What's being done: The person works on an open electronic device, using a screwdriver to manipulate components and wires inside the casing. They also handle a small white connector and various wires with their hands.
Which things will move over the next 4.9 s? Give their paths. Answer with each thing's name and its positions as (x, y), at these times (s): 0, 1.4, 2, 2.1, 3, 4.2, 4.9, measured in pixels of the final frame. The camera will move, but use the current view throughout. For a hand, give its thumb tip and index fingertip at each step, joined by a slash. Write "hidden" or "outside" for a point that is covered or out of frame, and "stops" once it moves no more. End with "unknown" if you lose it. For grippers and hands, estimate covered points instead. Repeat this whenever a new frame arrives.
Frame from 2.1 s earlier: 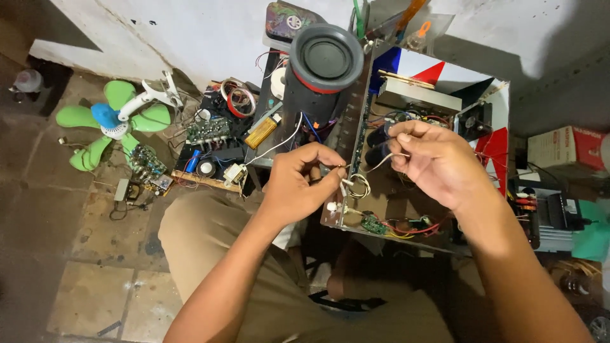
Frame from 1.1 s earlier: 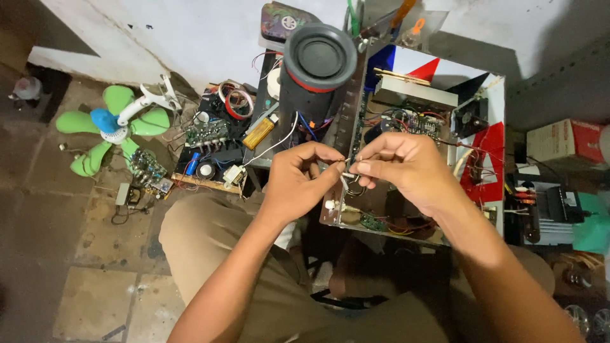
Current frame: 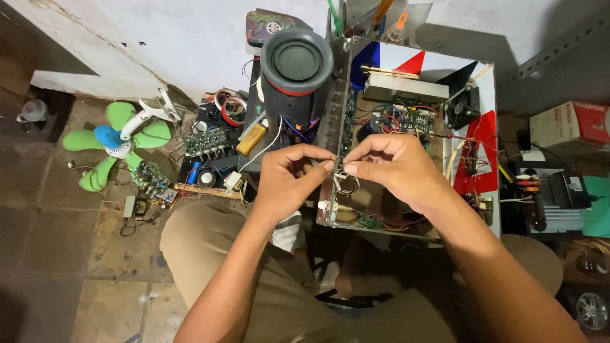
coiled white wire: (346, 182) (347, 182) (346, 182) (346, 182) (349, 181) (358, 181) (358, 181)
left hand: (330, 163)/(333, 153) (333, 163)/(337, 153) (335, 160)/(341, 157) (336, 161)/(340, 160) (339, 172)/(336, 176) (351, 159)/(354, 156) (352, 158)/(353, 160)
right hand: (344, 171)/(345, 160) (342, 170)/(341, 158) (343, 167)/(342, 154) (345, 168)/(343, 155) (357, 164)/(353, 157) stops

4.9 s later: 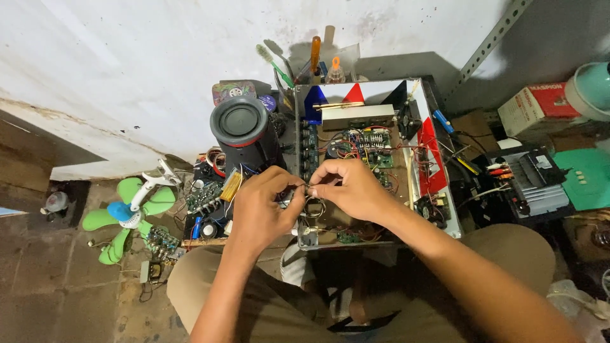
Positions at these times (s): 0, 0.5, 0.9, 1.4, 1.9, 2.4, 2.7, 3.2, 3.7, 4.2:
left hand: (301, 186)/(303, 188) (303, 185)/(306, 188) (300, 184)/(303, 182) (302, 188)/(307, 187) (304, 184)/(309, 185) (285, 186)/(292, 179) (294, 205)/(294, 197) (292, 198)/(293, 195) (299, 202)/(300, 198) (300, 199)/(302, 195)

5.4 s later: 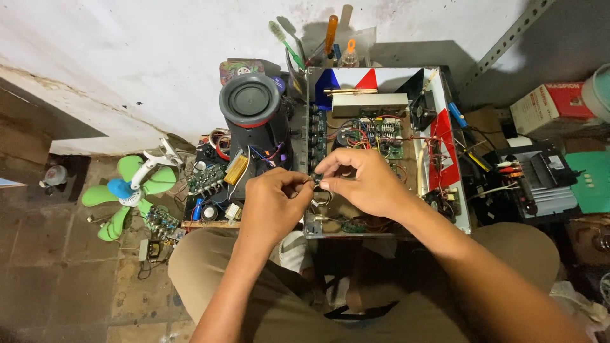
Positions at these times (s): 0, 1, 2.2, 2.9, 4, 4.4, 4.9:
left hand: (307, 183)/(310, 181) (309, 182)/(312, 180) (314, 176)/(315, 169) (314, 172)/(318, 177) (310, 164)/(315, 170) (307, 187)/(309, 180) (305, 180)/(306, 179)
right hand: (323, 184)/(316, 173) (323, 181)/(315, 170) (325, 182)/(318, 168) (324, 179)/(321, 175) (324, 173)/(319, 171) (326, 169)/(323, 163) (322, 179)/(317, 173)

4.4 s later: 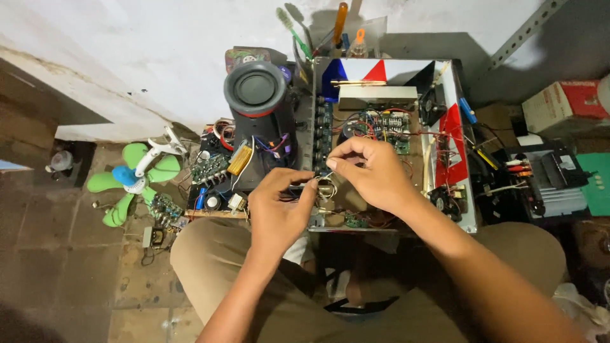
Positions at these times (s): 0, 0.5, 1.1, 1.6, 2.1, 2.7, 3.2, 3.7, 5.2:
right hand: (331, 162)/(328, 156) (326, 172)/(322, 166) (327, 175)/(323, 169) (327, 174)/(322, 168) (326, 174)/(321, 169) (327, 174)/(321, 170) (327, 174)/(321, 168) (326, 172)/(320, 166) (323, 170)/(318, 172)

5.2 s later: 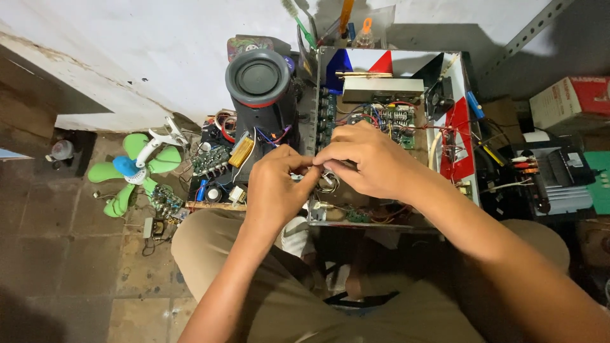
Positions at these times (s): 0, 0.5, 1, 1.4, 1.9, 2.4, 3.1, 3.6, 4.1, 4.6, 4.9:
left hand: (318, 166)/(320, 163) (320, 166)/(320, 162) (319, 165)/(318, 162) (320, 164)/(319, 162) (320, 163)/(322, 161) (315, 162)/(319, 162) (314, 165)/(321, 164) (313, 164)/(319, 167) (309, 153)/(314, 160) (307, 153)/(313, 158) (304, 152)/(308, 151)
right hand: (327, 162)/(322, 165) (330, 162)/(326, 161) (329, 165)/(325, 164) (331, 162)/(329, 161) (332, 157)/(336, 159) (334, 160)/(327, 158) (327, 158)/(324, 158) (323, 149)/(321, 155) (322, 155)/(321, 151) stops

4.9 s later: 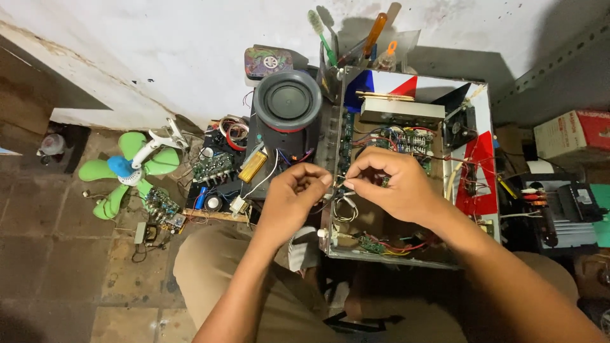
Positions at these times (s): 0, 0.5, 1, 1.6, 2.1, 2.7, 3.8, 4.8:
left hand: (329, 178)/(331, 176) (343, 179)/(347, 172) (340, 173)/(342, 172) (338, 195)/(335, 188) (335, 187)/(339, 186) (336, 185)/(341, 185) (338, 183)/(341, 185) (346, 174)/(347, 169)

